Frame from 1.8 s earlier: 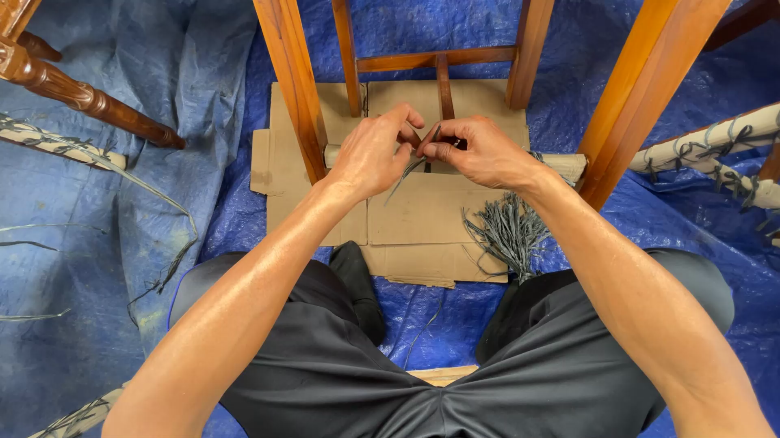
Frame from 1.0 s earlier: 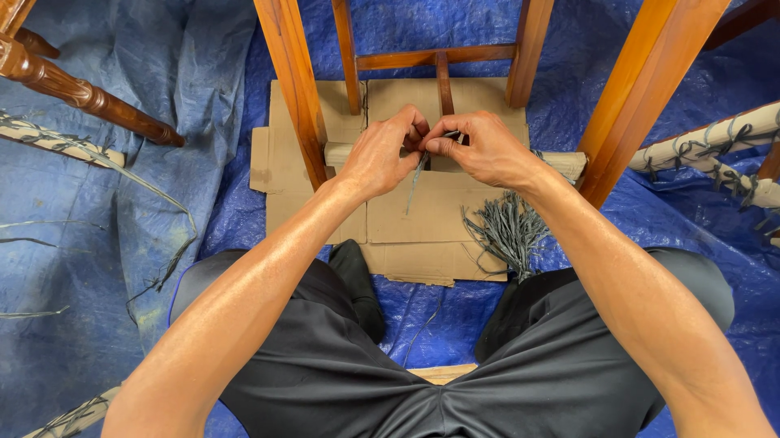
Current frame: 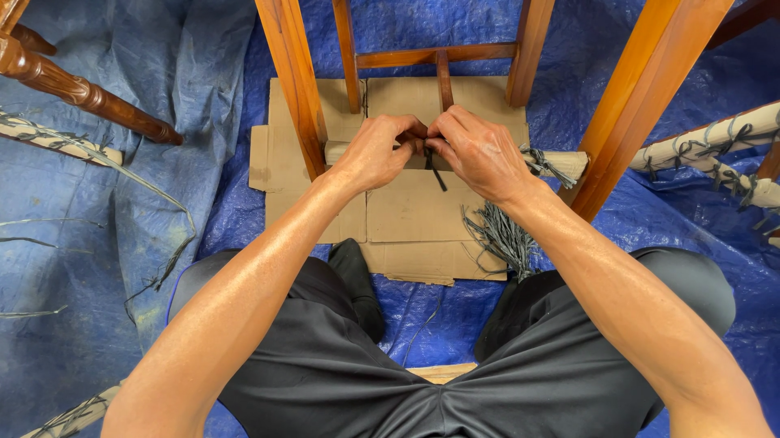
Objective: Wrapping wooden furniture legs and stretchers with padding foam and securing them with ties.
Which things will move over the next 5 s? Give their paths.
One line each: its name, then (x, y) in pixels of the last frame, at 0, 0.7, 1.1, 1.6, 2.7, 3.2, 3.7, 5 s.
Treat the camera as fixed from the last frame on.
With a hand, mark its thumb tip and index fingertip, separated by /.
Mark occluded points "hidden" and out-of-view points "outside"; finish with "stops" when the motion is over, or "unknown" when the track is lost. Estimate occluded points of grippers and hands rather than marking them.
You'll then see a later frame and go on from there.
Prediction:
bundle of gray plastic ties: (505, 237) (505, 237) (505, 237) (505, 237) (513, 238) (494, 233) (500, 244) (547, 254)
left hand: (408, 144)/(422, 141) (413, 150)/(414, 145) (412, 172)/(405, 169) (408, 177)/(402, 175) (401, 139)/(397, 130) (439, 220)/(444, 216) (429, 224)/(438, 217) (430, 197)/(432, 189)
right hand: (431, 146)/(438, 134) (434, 146)/(436, 133) (443, 134)/(449, 128) (447, 130)/(454, 127) (502, 256)/(522, 240) (491, 258)/(502, 245) (486, 264)/(491, 251) (544, 266)/(552, 253)

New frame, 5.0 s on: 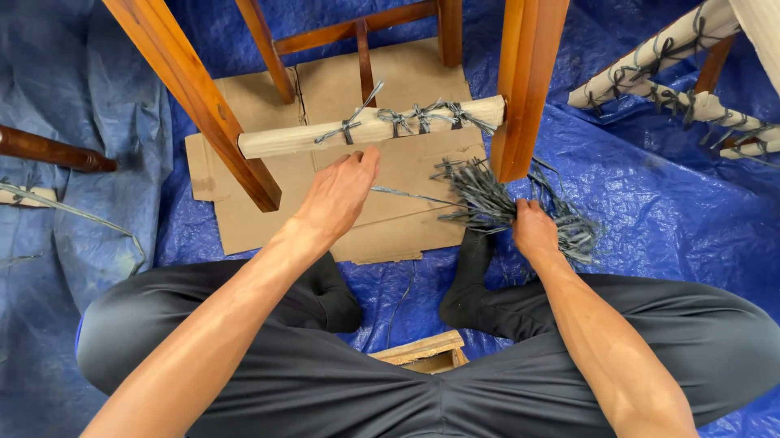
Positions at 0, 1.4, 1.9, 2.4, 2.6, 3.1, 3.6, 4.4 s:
gray plastic tie: (412, 196) (328, 162) (318, 133) (315, 125) (319, 98) (322, 117) (330, 128) (323, 133)
bundle of gray plastic ties: (509, 209) (421, 189) stops
left hand: (368, 173)/(368, 165) (327, 121)/(320, 127) (307, 93)/(297, 106) (303, 130)/(299, 127) (313, 132)/(311, 124) (311, 119)/(303, 115) (318, 105)/(308, 115) (307, 75)/(304, 80)
right hand: (513, 222)/(518, 208) (323, 146)/(320, 154) (331, 177)/(320, 188) (316, 75)/(313, 101) (318, 23)/(312, 50) (370, 62)/(355, 102) (334, 157)/(336, 159) (330, 194)/(331, 203)

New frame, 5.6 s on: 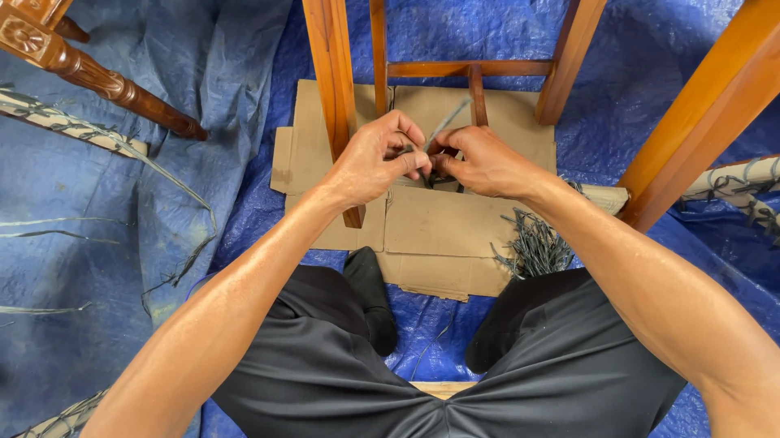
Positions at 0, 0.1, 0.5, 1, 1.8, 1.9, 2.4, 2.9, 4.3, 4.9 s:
gray plastic tie: (429, 146) (426, 147) (430, 144) (437, 148) (433, 172) (433, 174) (435, 166) (431, 164) (428, 168) (423, 168)
left hand: (425, 155)/(418, 145) (425, 151)/(426, 134) (434, 126)/(424, 128) (430, 161)/(422, 163) (411, 163)/(428, 156) (420, 161)/(428, 158) (422, 167)/(420, 163) (404, 188)/(403, 192) (423, 156)/(411, 154) (427, 164)/(419, 145)
right hand: (433, 163)/(431, 164) (434, 159)/(430, 160) (428, 171)/(425, 170) (433, 146)/(441, 167) (439, 172)/(434, 163) (438, 172)/(437, 165) (449, 174)/(441, 160) (443, 139)/(451, 146) (427, 155)/(428, 155) (429, 153)/(431, 164)

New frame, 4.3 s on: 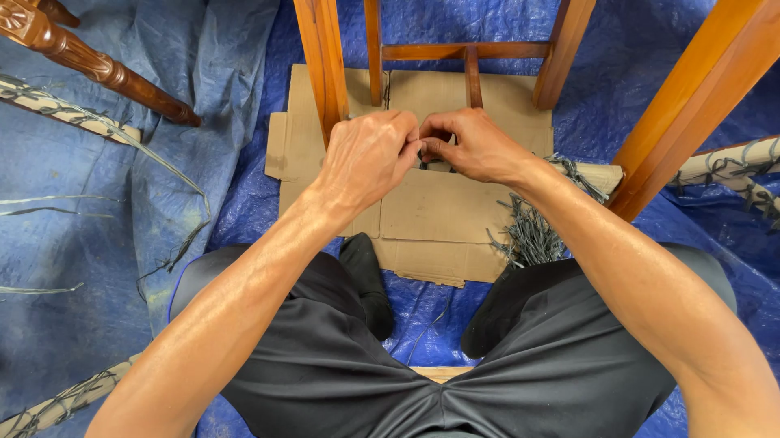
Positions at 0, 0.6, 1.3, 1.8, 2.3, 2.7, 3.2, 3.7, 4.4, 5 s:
bundle of gray plastic ties: (533, 236) (533, 236) (533, 236) (533, 236) (533, 236) (533, 236) (533, 236) (533, 236) (533, 236) (545, 257)
left hand: (417, 144)/(405, 142) (422, 153)/(413, 134) (413, 152)/(404, 128) (403, 144)/(416, 135) (406, 152)/(402, 150) (404, 170)/(394, 165) (401, 176)/(390, 170) (399, 175)/(388, 172) (420, 140)/(419, 132) (491, 157)/(491, 147)
right hand: (422, 143)/(423, 144) (423, 142)/(426, 152) (428, 155)/(428, 141) (433, 144)/(430, 139) (431, 136)/(431, 129) (438, 129)/(442, 127) (442, 125)/(443, 121) (442, 128)/(448, 120) (481, 279)/(484, 275) (526, 282)/(558, 260)

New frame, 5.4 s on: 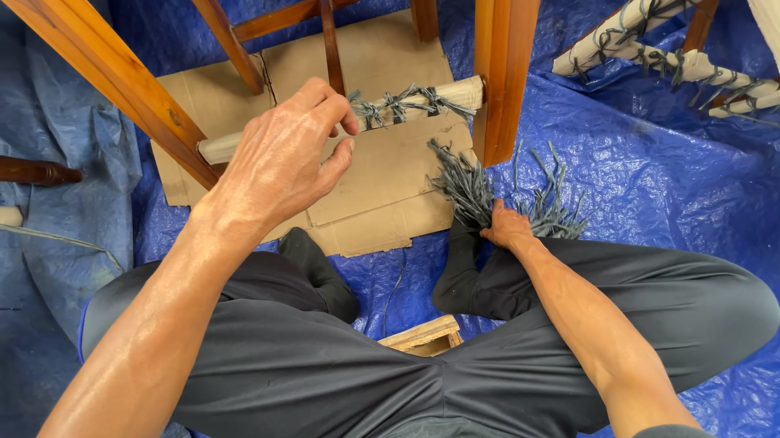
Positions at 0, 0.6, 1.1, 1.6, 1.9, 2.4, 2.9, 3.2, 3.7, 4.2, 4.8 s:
gray plastic tie: hidden hidden hidden hidden (359, 167) (302, 151) (281, 198) (338, 214) (270, 174) (255, 150) (224, 138)
bundle of gray plastic ties: (485, 198) (435, 204) (421, 212) (414, 215) (425, 201) (508, 195) (333, 225) stops
left hand: (347, 142)/(346, 131) (361, 203)/(371, 188) (323, 172)/(344, 150) (357, 178)/(348, 174) (313, 153)/(323, 154) (233, 139)/(231, 137) (233, 179)/(231, 179) (221, 125)/(225, 118) (255, 126)/(243, 131) (239, 112)/(235, 100) (227, 133)/(220, 116)
right hand: (481, 232)/(500, 204) (451, 226)/(440, 202) (445, 230)/(435, 210) (442, 235)/(430, 211) (458, 220)/(445, 201) (505, 221)/(521, 189) (313, 221)/(313, 211) (336, 201)/(325, 204) (267, 154)/(264, 162) (263, 170)/(253, 178) (231, 151)/(244, 153)

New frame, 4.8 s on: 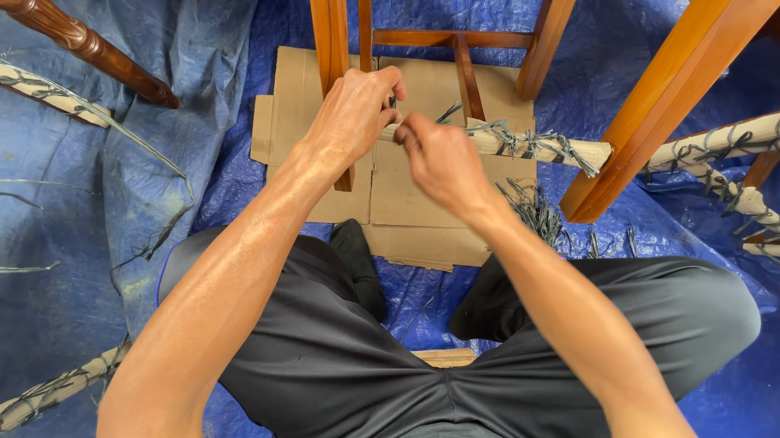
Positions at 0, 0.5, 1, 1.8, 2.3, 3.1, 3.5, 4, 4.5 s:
gray plastic tie: (392, 116) (403, 102) (405, 128) (398, 132) (398, 131) (435, 109) (421, 116) (392, 129) (391, 132)
left hand: (392, 112)/(394, 97) (402, 128)/(410, 101) (393, 134)/(420, 109) (397, 108)/(401, 81) (405, 115)/(399, 100) (424, 123)/(416, 120) (412, 128)/(405, 127) (392, 143)/(388, 141) (395, 142)/(391, 145)
right hand: (401, 128)/(404, 134) (414, 92)/(414, 88) (489, 103)/(478, 106) (387, 158)/(372, 164) (406, 115)/(397, 123) (435, 157)/(440, 165) (420, 130)/(413, 124) (416, 150)/(409, 164) (397, 158)/(386, 167)

